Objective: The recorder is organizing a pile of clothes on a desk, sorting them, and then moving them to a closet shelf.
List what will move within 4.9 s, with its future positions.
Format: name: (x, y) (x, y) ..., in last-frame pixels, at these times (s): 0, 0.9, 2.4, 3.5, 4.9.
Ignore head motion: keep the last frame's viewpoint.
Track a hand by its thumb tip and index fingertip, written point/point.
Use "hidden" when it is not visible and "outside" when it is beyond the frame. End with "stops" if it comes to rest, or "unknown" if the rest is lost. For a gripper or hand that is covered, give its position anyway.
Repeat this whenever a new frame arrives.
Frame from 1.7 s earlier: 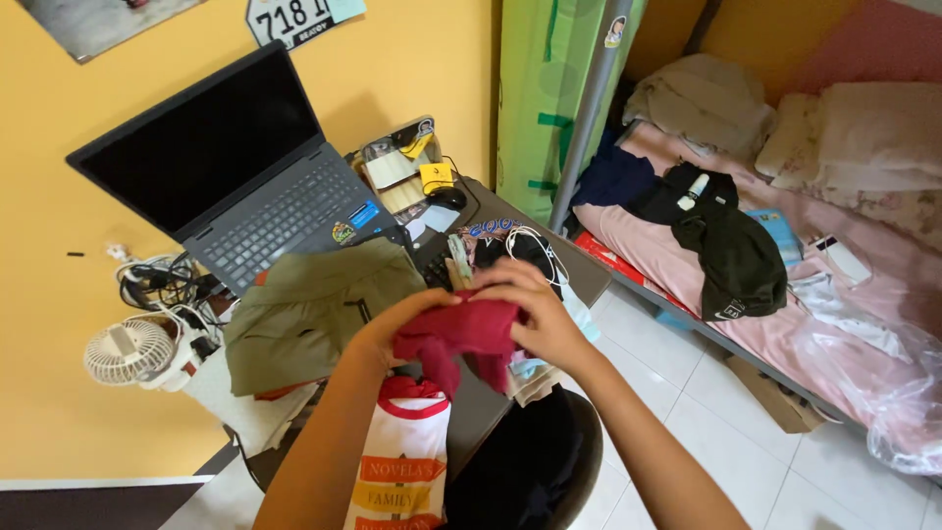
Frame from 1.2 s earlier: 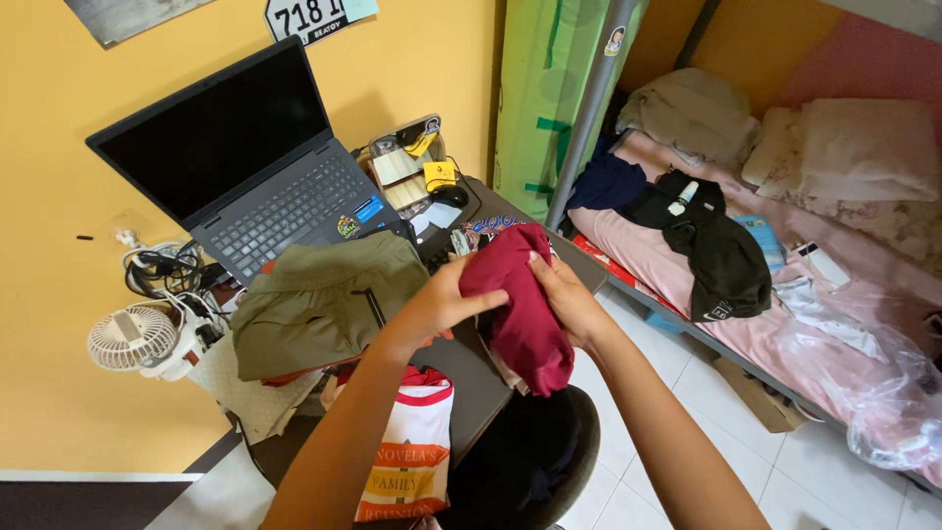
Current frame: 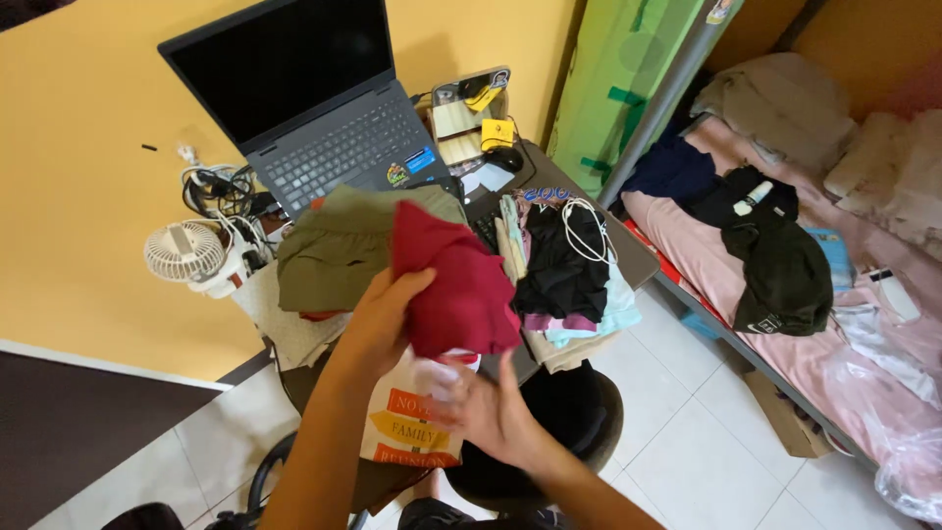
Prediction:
maroon shirt: (453, 287) (380, 412) (437, 387) (522, 305) (522, 305)
black San Antonio Spurs shirt: (561, 265) (561, 265) (561, 265) (561, 265) (562, 290)
white charging cable: (586, 231) (586, 231) (586, 231) (529, 142) (497, 171)
left hand: (424, 275)/(437, 260) (333, 488)/(345, 470) (417, 376)/(410, 343) (522, 146)/(516, 147) (555, 270)/(555, 249)
right hand: (497, 355)/(444, 381) (440, 359)/(424, 360) (465, 411)/(474, 378) (656, 313)/(647, 299) (616, 292)/(577, 292)

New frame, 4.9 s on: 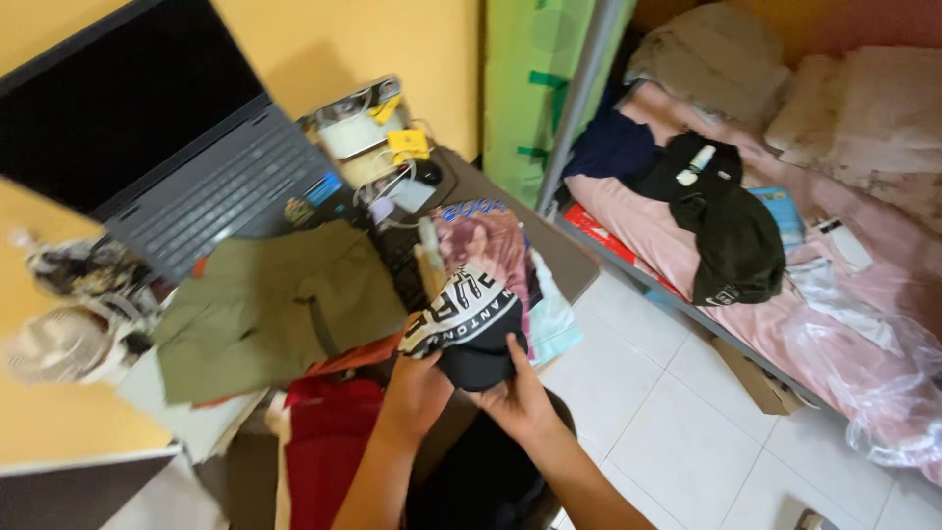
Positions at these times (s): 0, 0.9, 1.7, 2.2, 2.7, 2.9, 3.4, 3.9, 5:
black San Antonio Spurs shirt: (468, 331) (340, 431) (328, 460) (329, 476) (330, 460) stops
dark shirt with pink portrait print and blue lettering: (483, 250) (483, 250) (483, 250) (483, 250) (490, 286) (494, 288) (519, 283) (522, 274) (508, 264)
mint tie-dye T-shirt: (552, 317) (552, 317) (552, 317) (552, 317) (552, 317) (552, 317) (552, 317) (470, 270) (502, 337)
cream shirt with orange and teal print: (428, 262) (428, 262) (428, 262) (428, 262) (428, 262) (428, 262) (428, 262) (454, 256) (459, 292)
left hand: (429, 338)/(428, 311) (284, 505)/(284, 499) (304, 499)/(278, 462) (313, 471)/(297, 439) (442, 350)/(436, 324) (478, 303)/(453, 290) (475, 295)/(446, 276) (494, 311)/(481, 270) (489, 335)/(474, 304)
right hand: (513, 338)/(475, 342) (372, 397)/(393, 347) outside/(324, 456) (400, 450)/(395, 412) (500, 344)/(537, 310) (515, 329)/(533, 316) (565, 315)/(563, 307) (498, 350)/(512, 293) (527, 299)/(526, 281)

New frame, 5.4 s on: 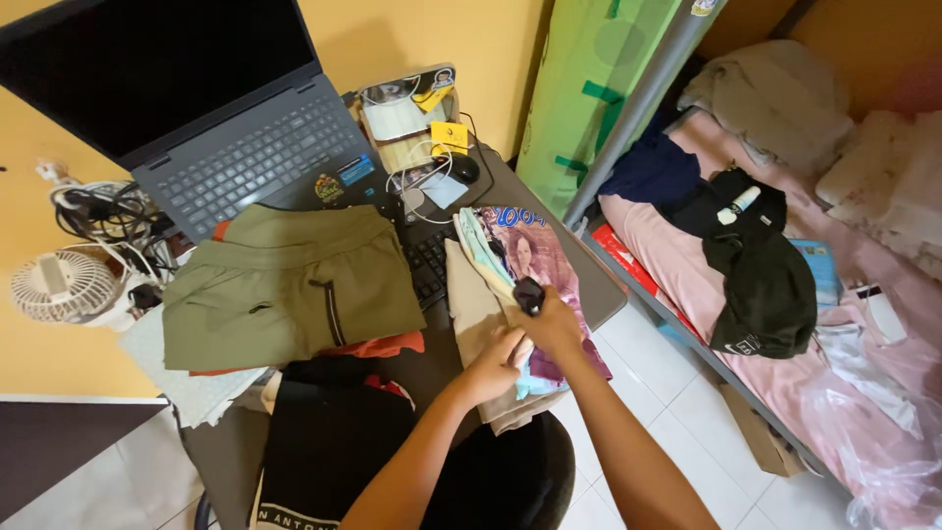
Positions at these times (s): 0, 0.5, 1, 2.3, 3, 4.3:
dark shirt with pink portrait print and blue lettering: (542, 272) (564, 280) (595, 284) (513, 356) (629, 411) (454, 464)
folded beige garment: (483, 331) (503, 335) (455, 381) (273, 297) stops
mint tie-dye T-shirt: (492, 262) (515, 228) (560, 225) (479, 367) (512, 323) (562, 303)
cream shirt with orange and teal print: (492, 283) (536, 284) (566, 281) (443, 348) (513, 342) (482, 343)
left hand: (515, 369)/(523, 341) (494, 333)/(488, 323) (431, 378)/(433, 366) (450, 357)/(431, 345) (452, 314)/(460, 330) (423, 365)/(431, 357)
right hand: (509, 312)/(538, 291) (561, 295)/(563, 276) (589, 294)/(590, 276) (539, 400)/(516, 365) (591, 357)/(569, 328) (502, 362)/(501, 325)

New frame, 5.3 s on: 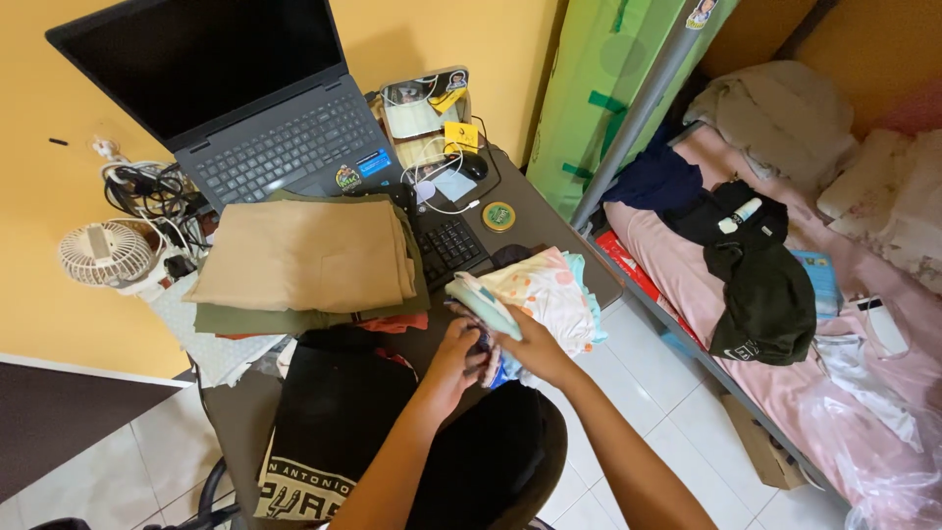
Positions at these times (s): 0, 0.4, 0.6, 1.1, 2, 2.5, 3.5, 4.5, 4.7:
maroon shirt: hidden hidden hidden hidden hidden hidden (376, 464) (390, 495) (424, 491)
black San Antonio Spurs shirt: (333, 424) (333, 424) (333, 424) (333, 424) (333, 424) (333, 424) (333, 424) (342, 414) (399, 396)
dark shirt with pink portrait print and blue lettering: (496, 368) (473, 363) (468, 352) (468, 352) (468, 352) (468, 352) hidden hidden hidden
mint tie-dye T-shirt: (489, 309) (499, 325) (494, 329) (503, 390) (495, 252) (318, 254) stops
cream shirt with orange and teal print: (542, 299) (550, 302) (547, 308) (534, 320) (739, 271) (588, 261) (479, 313) stops
left hand: (474, 333)/(477, 325) (479, 343)/(458, 331) (471, 338)/(455, 325) (477, 346)/(485, 346) (461, 229)/(467, 221) (216, 245)/(208, 242) (293, 390)/(270, 381) (322, 411)/(316, 402) (374, 389)/(369, 355)
right hand: (494, 338)/(499, 301) (511, 333)/(510, 311) (502, 343)/(508, 315) (485, 364)/(492, 326) (757, 281)/(729, 259) (645, 248)/(619, 247) (403, 410)/(413, 376) (371, 427)/(392, 408) (420, 427)/(432, 415)

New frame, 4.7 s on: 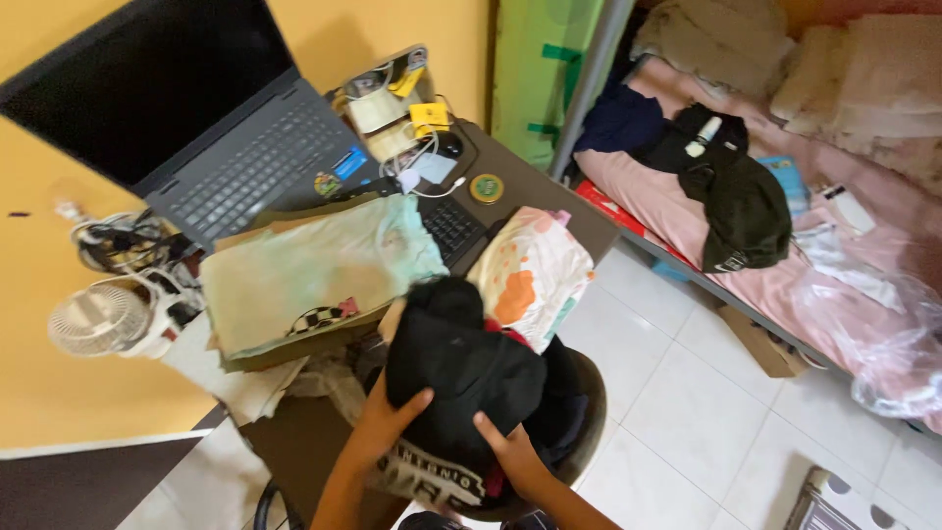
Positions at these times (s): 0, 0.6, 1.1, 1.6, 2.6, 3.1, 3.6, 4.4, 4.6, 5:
maroon shirt: (497, 474) (541, 395) (550, 331) (541, 341) (535, 356) (485, 432) outside outside hidden hidden
white family reunion T-shirt with red collar: hidden hidden hidden hidden (511, 379) (499, 442) outside hidden hidden hidden
black San Antonio Spurs shirt: (456, 390) (543, 309) (544, 268) (538, 272) (498, 302) (423, 376) outside hidden hidden hidden
cream shirt with orange and teal print: (530, 277) (530, 277) (530, 277) (520, 349) (486, 388) (409, 508) hidden hidden hidden hidden
left hand: (427, 389)/(409, 358) (518, 297)/(514, 256) (507, 260)/(490, 242) (498, 280)/(469, 263) (461, 299)/(477, 308) (373, 387)/(382, 381) outside unknown
right hand: (478, 415)/(481, 401) (559, 345)/(550, 334) (548, 314)/(555, 312) (538, 331)/(537, 329) (544, 360)/(504, 354) (540, 352)/(466, 348) (322, 501)/outside unknown

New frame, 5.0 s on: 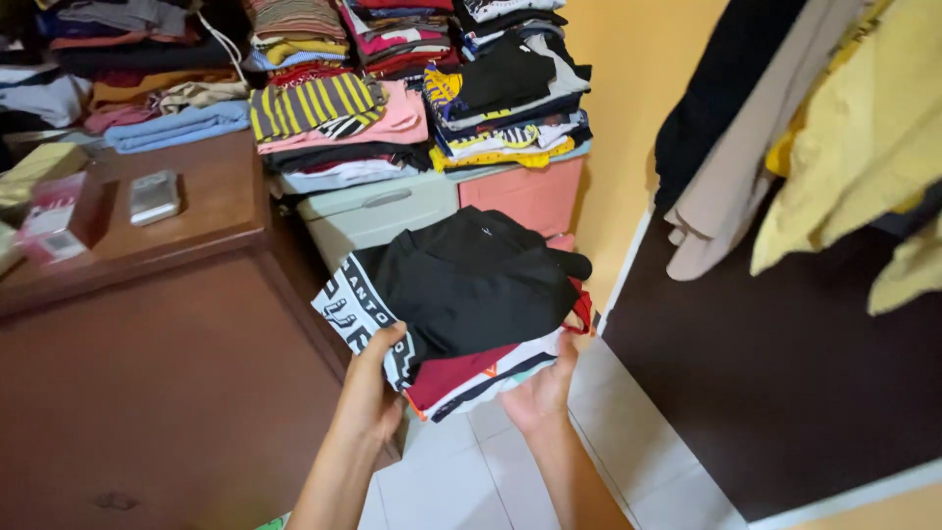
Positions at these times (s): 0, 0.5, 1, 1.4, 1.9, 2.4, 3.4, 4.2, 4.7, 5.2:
maroon shirt: (449, 375) (406, 256) (338, 50) (305, 98) (302, 110) (302, 110) hidden hidden hidden hidden
white family reunion T-shirt with red collar: (493, 371) (426, 233) (344, 22) (338, 58) (347, 50) stops
black San Antonio Spurs shirt: (459, 291) (422, 197) outside (312, 58) (316, 61) (360, 19) (347, 100) (347, 106) (360, 96) (360, 96)
dark shirt with pink portrait print and blue lettering: hidden (418, 249) (328, 40) (316, 82) (333, 74) stops
cream shirt with orange and teal print: (508, 386) (426, 271) (363, 67) (339, 111) stops
left hand: (399, 329)/(395, 322) (368, 212)/(377, 215) (295, 15)/(308, 15) (272, 77)/(283, 91) (251, 58)/(240, 53) outside (321, 77)/(317, 77) (317, 79)/(313, 83) (322, 79)/(320, 84) (371, 90)/(363, 85)
right hand: (573, 333)/(525, 298) (510, 217)/(489, 200) (452, 24)/(413, 11) (408, 91)/(387, 98) (366, 51)/(367, 48) (388, 6)/(380, 10) (327, 89)/(326, 74) (377, 99)/(390, 110) (424, 97)/(428, 87) (500, 137)/(506, 117)

